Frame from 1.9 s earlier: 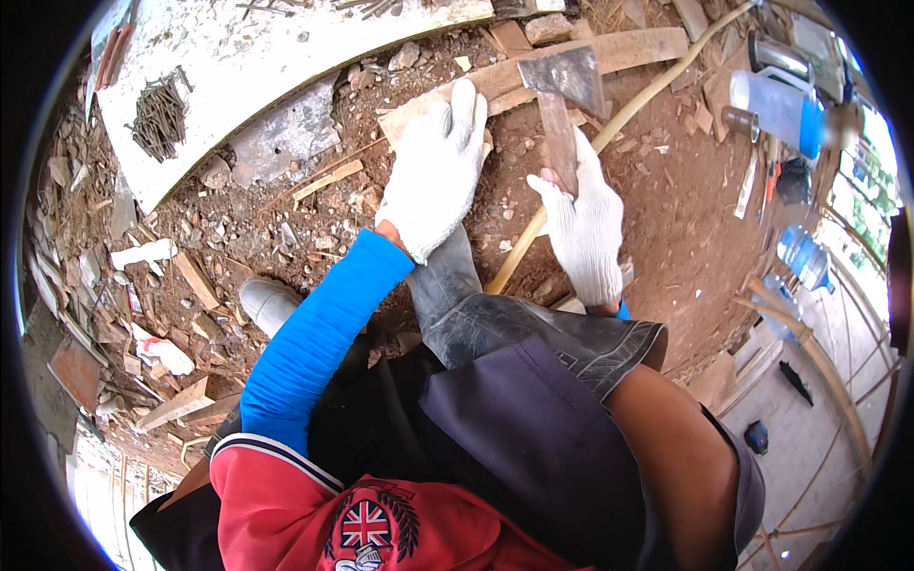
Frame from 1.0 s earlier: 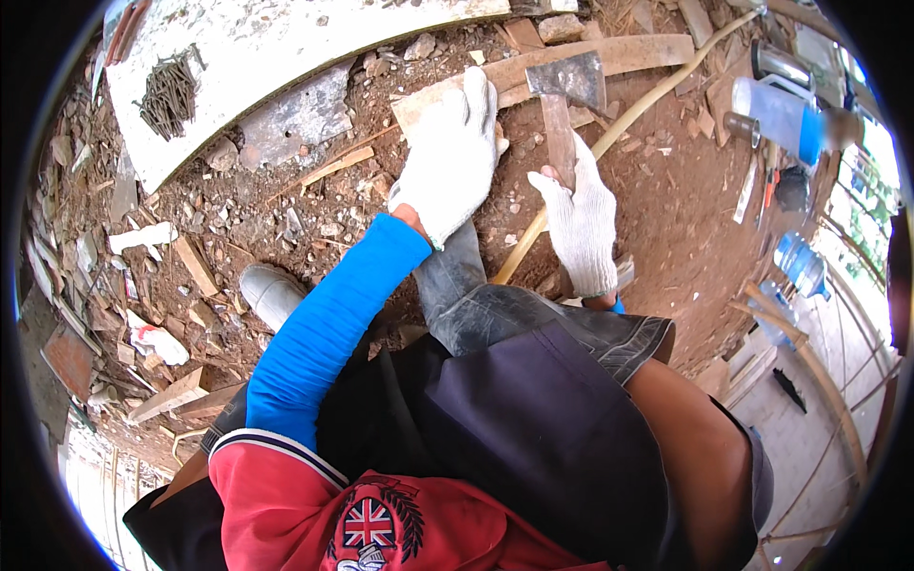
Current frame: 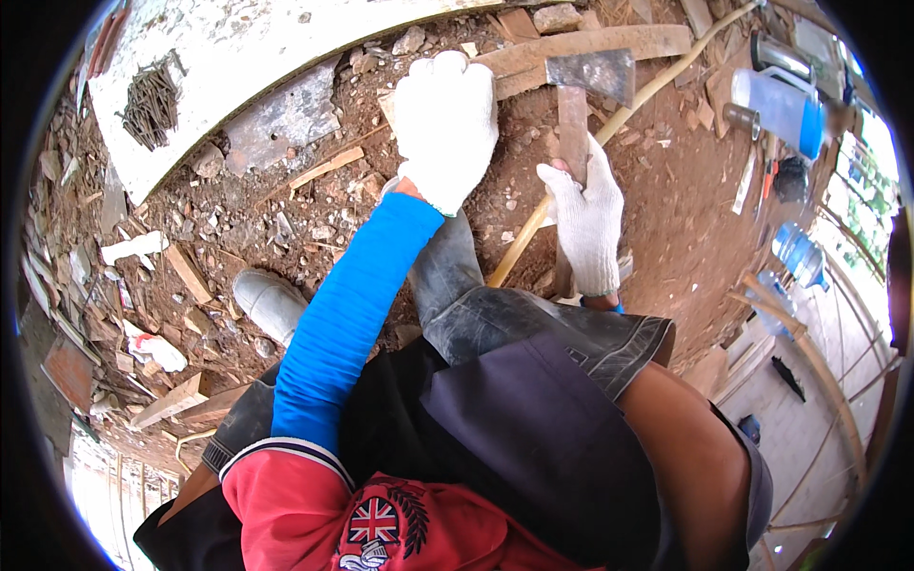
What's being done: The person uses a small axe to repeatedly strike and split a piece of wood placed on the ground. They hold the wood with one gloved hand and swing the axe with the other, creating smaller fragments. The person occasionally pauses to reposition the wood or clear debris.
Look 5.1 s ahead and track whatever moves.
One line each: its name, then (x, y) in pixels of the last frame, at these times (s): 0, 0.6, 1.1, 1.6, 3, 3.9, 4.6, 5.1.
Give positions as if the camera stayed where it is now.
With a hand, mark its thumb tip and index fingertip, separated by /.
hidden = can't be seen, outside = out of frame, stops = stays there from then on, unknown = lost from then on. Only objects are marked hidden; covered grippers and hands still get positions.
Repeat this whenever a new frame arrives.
small axe with wooden handle: (573, 114) (563, 97) (606, 89) (550, 93) (536, 102) (534, 104) (565, 117) (538, 105)
left hand: (484, 91)/(481, 86) (477, 124)/(478, 74) (470, 121)/(476, 71) (472, 120)/(476, 69) (475, 105)/(478, 82) (494, 127)/(477, 77) (480, 133)/(486, 85) (484, 114)/(487, 79)
right hand: (542, 167)/(574, 129) (538, 147)/(569, 117) (568, 140)/(614, 96) (545, 138)/(575, 101) (521, 158)/(555, 116) (519, 158)/(552, 118) (540, 166)/(574, 122) (529, 161)/(559, 119)

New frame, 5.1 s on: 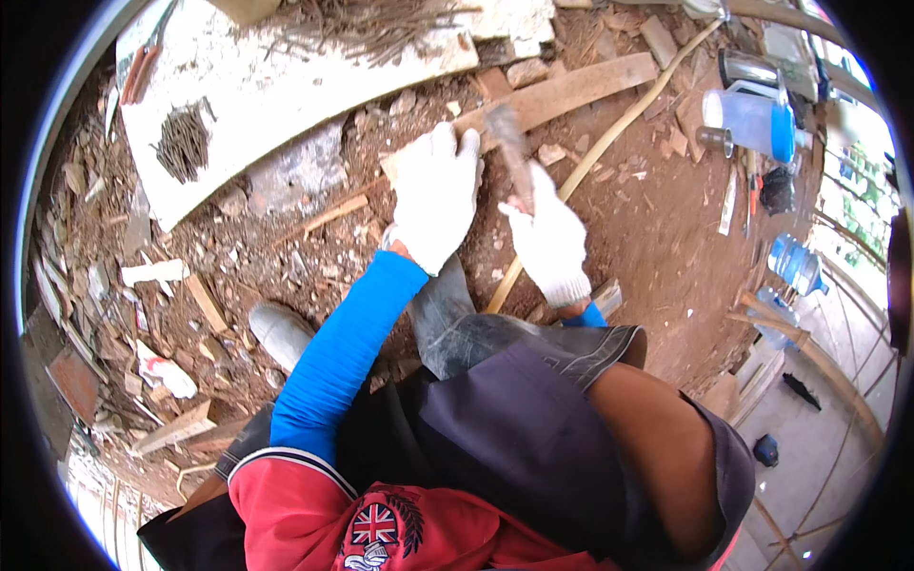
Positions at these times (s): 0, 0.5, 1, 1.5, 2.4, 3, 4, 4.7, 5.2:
small axe with wooden handle: (514, 154) (544, 181) (505, 185) (518, 195) (512, 201) (534, 183) (519, 159) (514, 151) (522, 158)
left hand: (466, 166)/(467, 135) (473, 127)/(462, 121) outside outside outside (478, 139)/(469, 131) (469, 172)/(461, 120) (469, 165)/(457, 114) (486, 174)/(460, 117)
right hand: (509, 205)/(534, 165) (513, 220)/(524, 200) (487, 234)/(503, 207) (494, 241)/(509, 216) (484, 246)/(502, 220) (503, 230)/(525, 202) (503, 210)/(531, 177) (511, 199)/(537, 161) (509, 209)/(537, 173)

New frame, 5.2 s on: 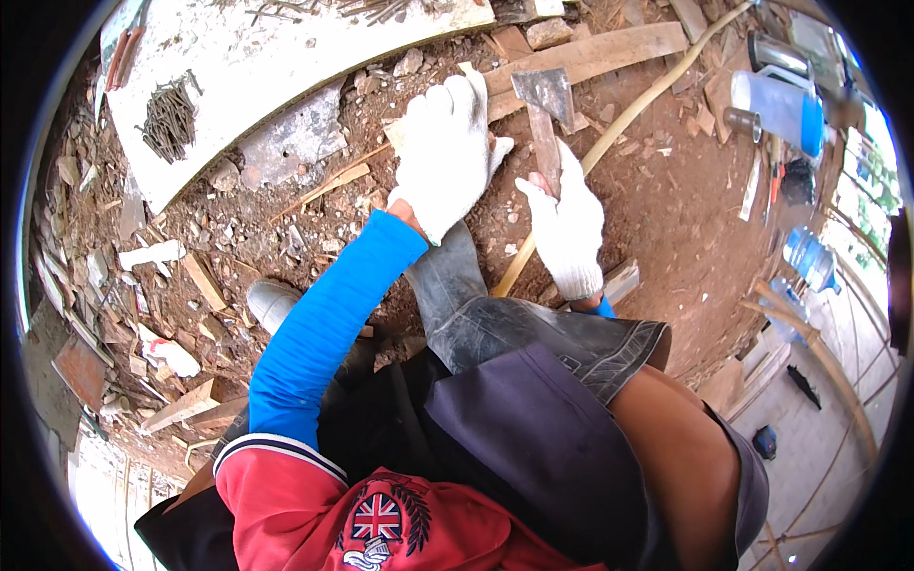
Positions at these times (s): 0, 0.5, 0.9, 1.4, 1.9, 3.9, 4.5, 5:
small axe with wooden handle: (541, 124) (545, 128) (529, 121) (533, 112) (533, 107) (565, 123) (537, 116) (536, 114)
left hand: (501, 141)/(474, 78) (513, 150)/(475, 70) (509, 155)/(474, 68) (498, 157)/(478, 78) (504, 157)/(477, 74) (507, 165)/(471, 87) (494, 152)/(477, 77) (497, 154)/(483, 84)
right hand: (526, 179)/(558, 141) (524, 179)/(560, 144) (521, 167)/(554, 132) (524, 166)/(551, 132) (524, 160)/(552, 122) (540, 174)/(577, 130) (529, 164)/(562, 127) (526, 166)/(558, 131)

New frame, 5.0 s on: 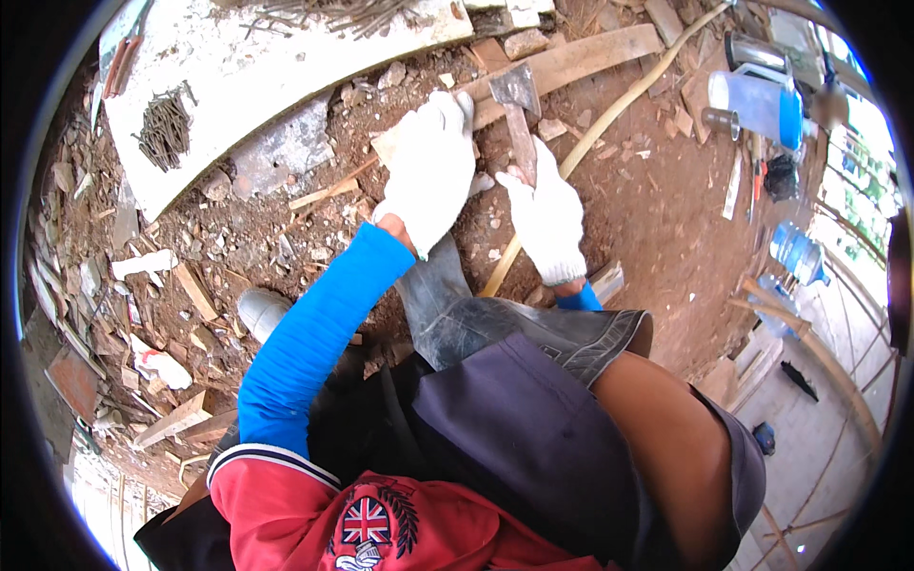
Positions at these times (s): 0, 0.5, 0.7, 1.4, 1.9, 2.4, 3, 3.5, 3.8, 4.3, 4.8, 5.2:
small axe with wooden handle: (517, 123) (528, 167) (514, 181) (512, 166) (504, 172) (500, 169) (505, 170) (499, 171) (510, 144) outside outside (616, 76)
rusty nail: hidden hidden hidden hidden hidden hidden hidden outside (346, 0) (439, 58) hidden hidden
left hand: (479, 163)/(465, 94) (501, 82)/(498, 75) outside (308, 7)/(301, 5) outside outside outside outside outside/(347, 9) (451, 66)/(448, 92) (393, 69)/(394, 75) (339, 21)/(336, 14)
right hand: (508, 173)/(538, 138) (506, 216)/(525, 190) (494, 228)/(510, 204) (488, 220)/(511, 186) (483, 225)/(507, 193) (480, 222)/(502, 190) (482, 224)/(504, 191) (477, 225)/(500, 192) (476, 200)/(497, 176) (459, 43)/(491, 30) outside (576, 105)/(584, 100)

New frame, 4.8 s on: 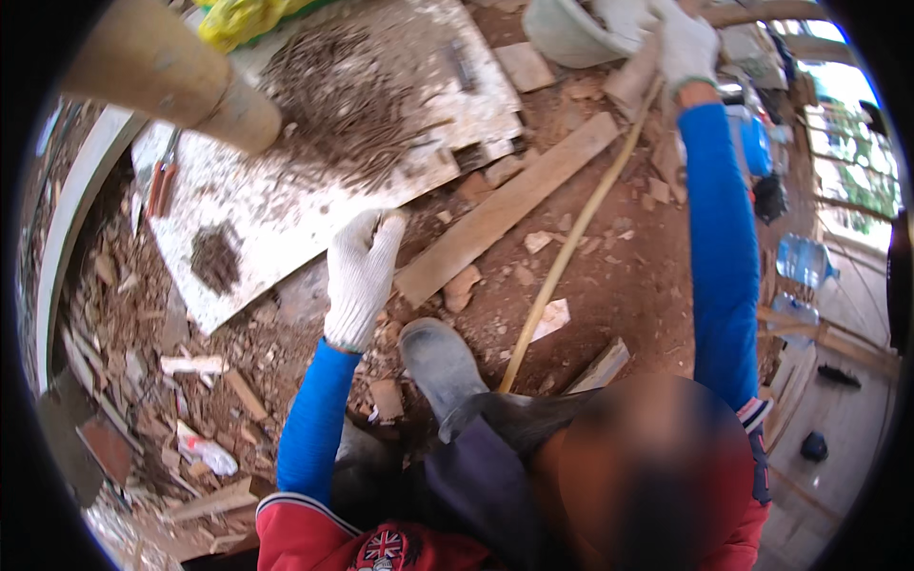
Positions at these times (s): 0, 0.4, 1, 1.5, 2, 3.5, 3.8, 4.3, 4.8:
small axe with wooden handle: (646, 60) (574, 183) (548, 229) (541, 238) (523, 260) (507, 240) (520, 244) (504, 237) (515, 225)
rusty nail: hidden hidden (326, 166) (386, 206) hidden hidden hidden hidden hidden
left hand: (393, 220)/(395, 222) (344, 176)/(340, 169) (350, 159)/(346, 154) (399, 218)/(399, 211) (450, 259)/(447, 242) (465, 273)/(438, 225) (477, 271)/(454, 222) (452, 277)/(445, 229) (448, 274)/(437, 229)
right hand: (650, 6)/(652, 5) (545, 219)/(552, 211) (516, 281)/(530, 264) (505, 293)/(522, 276) (500, 316)/(514, 304) (500, 286)/(519, 253) (517, 287)/(533, 259) (503, 288)/(517, 260) (511, 282)/(526, 249)

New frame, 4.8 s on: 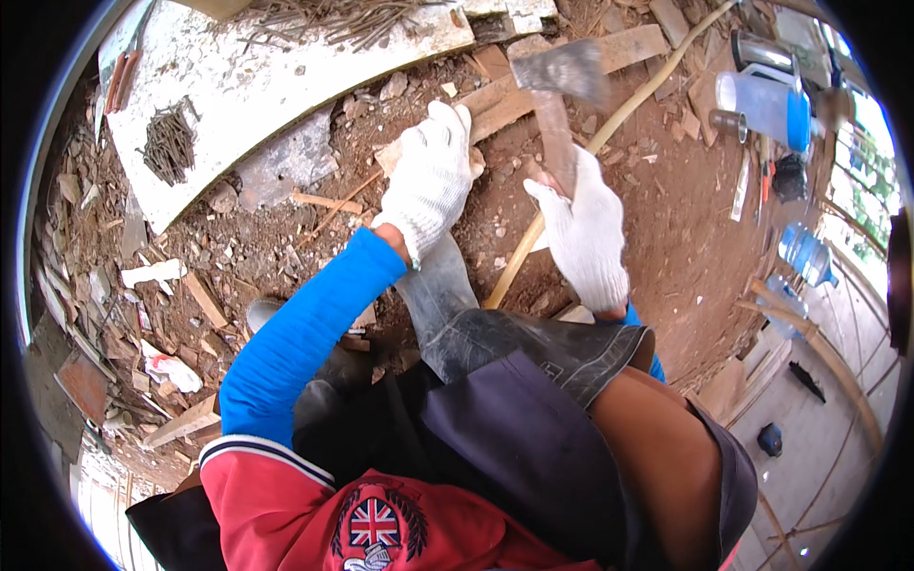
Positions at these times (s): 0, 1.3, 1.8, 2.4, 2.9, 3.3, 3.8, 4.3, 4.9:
small axe with wooden handle: (551, 114) (547, 139) (554, 152) (565, 151) (550, 151) (544, 159) (562, 149) (578, 148) (550, 167)
left hand: (458, 161)/(454, 106) (464, 173)/(465, 116) (486, 169)/(468, 104) (497, 171)/(466, 108) (487, 180)/(470, 113) (491, 189)/(467, 116) (503, 177)/(460, 97) (503, 178)/(460, 99) (464, 163)/(458, 112)
right hand: (535, 179)/(559, 146) (527, 193)/(551, 168) (538, 199)/(561, 168) (534, 199)/(561, 174) (527, 199)/(551, 171) (519, 209)/(546, 186) (524, 201)/(558, 172) (526, 195)/(558, 170) (520, 214)/(546, 191)

